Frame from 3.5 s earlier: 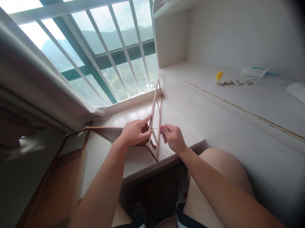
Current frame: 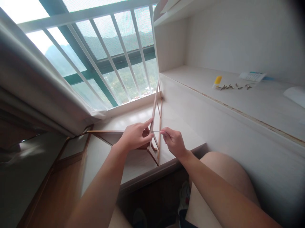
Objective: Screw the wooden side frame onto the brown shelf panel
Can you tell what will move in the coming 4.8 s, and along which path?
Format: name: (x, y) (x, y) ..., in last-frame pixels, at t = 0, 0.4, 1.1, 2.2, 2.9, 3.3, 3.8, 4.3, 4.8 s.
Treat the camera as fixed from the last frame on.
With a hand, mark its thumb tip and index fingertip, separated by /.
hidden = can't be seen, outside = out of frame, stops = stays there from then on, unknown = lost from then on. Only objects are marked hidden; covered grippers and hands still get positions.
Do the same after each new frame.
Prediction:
brown shelf panel: (117, 138) (118, 137) (119, 138) (124, 138) (124, 139) (124, 139) (121, 138) stops
left hand: (152, 134)/(155, 119) (155, 134)/(155, 121) (150, 149)/(147, 137) (151, 154)/(152, 144) (154, 155)/(152, 144) (154, 153)/(154, 143) (152, 138)/(152, 127) (151, 137)/(150, 126) (140, 132)/(145, 132)

